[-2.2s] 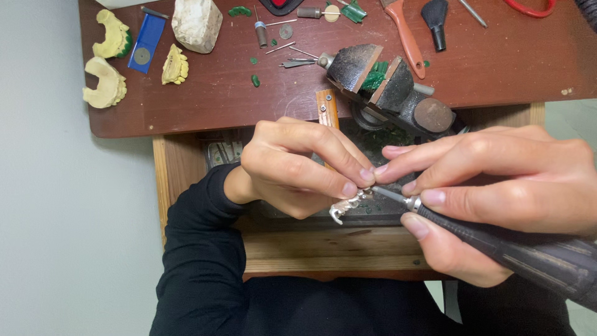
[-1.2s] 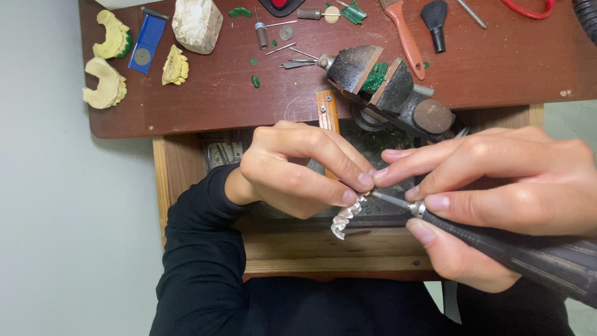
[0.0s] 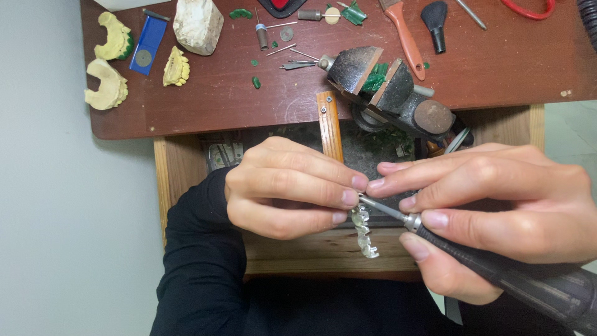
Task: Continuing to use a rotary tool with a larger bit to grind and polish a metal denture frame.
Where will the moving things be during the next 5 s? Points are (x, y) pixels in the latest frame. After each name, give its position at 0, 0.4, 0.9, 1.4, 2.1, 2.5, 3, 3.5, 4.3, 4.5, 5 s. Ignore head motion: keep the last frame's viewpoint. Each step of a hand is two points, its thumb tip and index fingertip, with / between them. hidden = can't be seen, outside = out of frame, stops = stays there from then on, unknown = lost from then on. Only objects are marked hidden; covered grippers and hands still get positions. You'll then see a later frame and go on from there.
silver metal denture frame: (362, 229) (364, 229) (362, 229) (359, 233) (354, 233) (352, 234) (351, 233) (349, 233) (352, 234) (350, 233) (353, 229)
black rotary tool: (504, 270) (507, 270) (506, 268) (512, 245) (509, 245) (509, 248) (510, 249) (510, 248) (510, 242) stops
right hand: (411, 234)/(434, 225) (409, 232)/(434, 222) (414, 230)/(436, 220) (431, 226)/(450, 214) (420, 222)/(439, 210) (417, 223)/(437, 212) (418, 224)/(438, 212) (418, 224)/(439, 213) (423, 221)/(445, 210) (423, 220)/(442, 210) (431, 220)/(450, 208)

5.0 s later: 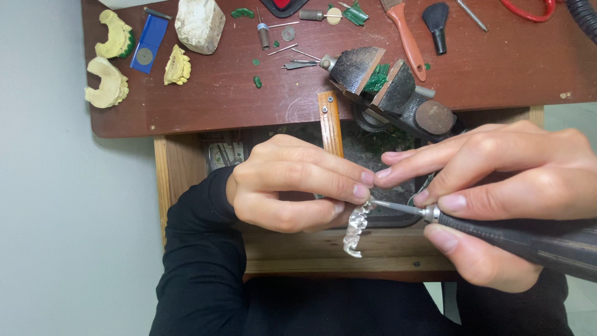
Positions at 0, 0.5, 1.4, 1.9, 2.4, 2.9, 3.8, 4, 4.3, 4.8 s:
silver metal denture frame: (355, 229) (362, 230) (358, 229) (355, 226) (353, 219) (352, 219) (350, 206) stops
black rotary tool: (515, 241) (513, 245) (516, 240) (518, 221) (513, 222) (520, 217) (512, 197) stops
left hand: (348, 200)/(332, 211) (362, 204)/(332, 211) (357, 205)/(331, 213) (358, 208)/(333, 213) (353, 200)/(331, 211) (347, 202)/(324, 208) (363, 214)/(358, 211) stops
right hand: (433, 220)/(453, 208) (427, 218)/(446, 209) (430, 220)/(449, 209) (441, 210)/(457, 196) (430, 215)/(449, 198) (444, 212)/(455, 194) (446, 204)/(451, 184) (438, 204)/(447, 185) (431, 202)/(446, 185) (430, 198)/(445, 183)

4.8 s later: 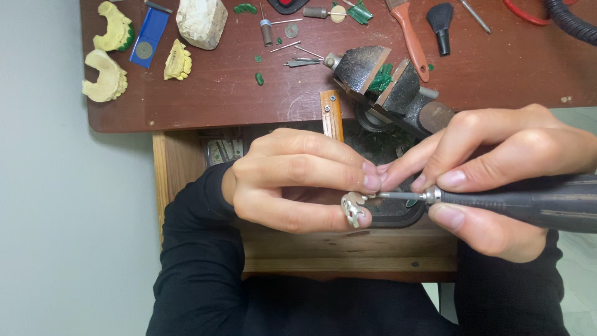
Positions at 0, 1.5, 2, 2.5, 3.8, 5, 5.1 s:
silver metal denture frame: (352, 207) (353, 208) (350, 211) (353, 212) (344, 217) (344, 222) (340, 223)
black rotary tool: (516, 203) (517, 205) (520, 204) (519, 220) (515, 238) (518, 237) (522, 235)
left hand: (365, 214)/(360, 212) (365, 217)/(360, 216) (363, 220)/(359, 220) (358, 232)/(355, 226) (352, 224)/(354, 231) (351, 231)/(352, 235) (350, 234)/(352, 238)
right hand: (435, 199)/(452, 183) (433, 204)/(448, 186) (440, 205)/(453, 186) (441, 208)/(457, 197) (430, 219)/(451, 207) (431, 220)/(449, 211) (436, 219)/(456, 209)

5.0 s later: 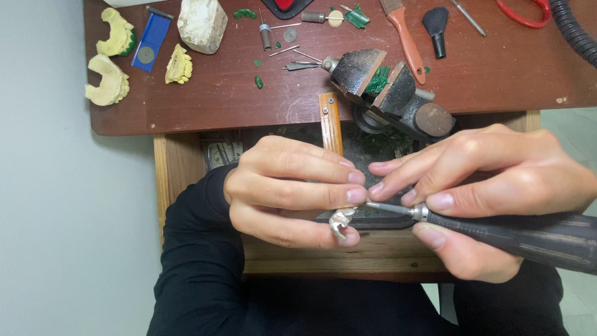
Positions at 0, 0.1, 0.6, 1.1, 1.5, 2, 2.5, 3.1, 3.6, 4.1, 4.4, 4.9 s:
silver metal denture frame: (340, 220) (336, 222) (342, 231) (344, 228) (341, 232) (346, 234) (357, 239) (363, 239) stops
black rotary tool: (509, 233) (513, 231) (511, 224) (510, 225) (517, 219) (517, 234) (510, 258) (506, 262) (507, 262) (517, 251) (509, 258) (505, 265)
left hand: (348, 229)/(349, 233) (346, 232)/(348, 236) (350, 242)/(348, 245) (361, 247)/(353, 243) (356, 256)/(350, 255) (336, 211)/(329, 220) (340, 220)/(342, 224) (348, 219)/(345, 223) (346, 219)/(342, 223) (347, 222)/(344, 223) (349, 220)/(344, 225) (349, 219)/(350, 223)
right hand: (426, 218)/(443, 209) (431, 217)/(450, 207) (436, 212)/(448, 201) (431, 215)/(443, 204) (441, 213)/(454, 199) (444, 222)/(461, 203) (425, 234)/(439, 219) (414, 239)/(435, 222) (412, 238)/(435, 222) (442, 230)/(451, 218) (428, 236)/(444, 223) (414, 238)/(436, 223)

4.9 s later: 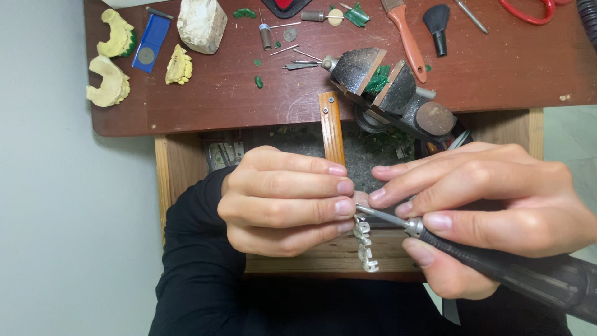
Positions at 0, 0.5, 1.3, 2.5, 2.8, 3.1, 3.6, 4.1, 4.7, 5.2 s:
silver metal denture frame: (364, 243) (365, 240) (363, 241) (359, 254) (354, 250) (348, 249) (344, 239) (346, 237) (351, 236) (351, 232)
black rotary tool: (506, 267) (507, 267) (508, 269) (505, 263) (522, 247) (521, 241) (522, 239) (515, 232) (511, 234) (510, 240)
left hand: (348, 219)/(349, 224) (348, 220)/(347, 224) (345, 221)/(343, 224) (349, 226)/(341, 232) (338, 223)/(334, 231) (320, 235)/(317, 243) (335, 257)/(331, 260) (343, 238)/(337, 243) (347, 239)/(342, 242) (350, 235)/(343, 237)
right hand: (414, 238)/(436, 223) (415, 240)/(436, 222) (416, 238)/(436, 223) (416, 229)/(438, 219) (451, 230)/(469, 219) (449, 227)/(458, 218) (452, 232)/(464, 218) (447, 227)/(456, 213) (434, 223)/(449, 210) (432, 225)/(448, 212)

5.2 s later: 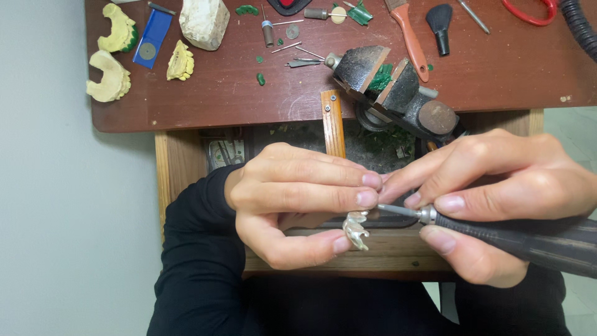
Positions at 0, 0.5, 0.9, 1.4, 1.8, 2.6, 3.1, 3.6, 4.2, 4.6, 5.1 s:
silver metal denture frame: (354, 230) (355, 224) (354, 222) (355, 220) (355, 221) (355, 225) (356, 228) (350, 231) (343, 229) (344, 232) (343, 236)
black rotary tool: (513, 238) (512, 241) (510, 244) (511, 253) (511, 252) (511, 243) stops
left hand: (353, 233)/(346, 235) (355, 228)/(348, 226) (352, 229)/(350, 225) (356, 227)/(346, 228) (353, 224)/(345, 228) (355, 229)/(344, 233) (356, 234)/(344, 238) (348, 229)/(348, 227) (335, 223)/(362, 202) (335, 222)/(363, 204) (334, 217)/(329, 232)
right hand: (435, 223)/(452, 210) (432, 223)/(450, 208) (430, 222)/(445, 208) (426, 224)/(439, 211) (430, 224)/(445, 211) stops

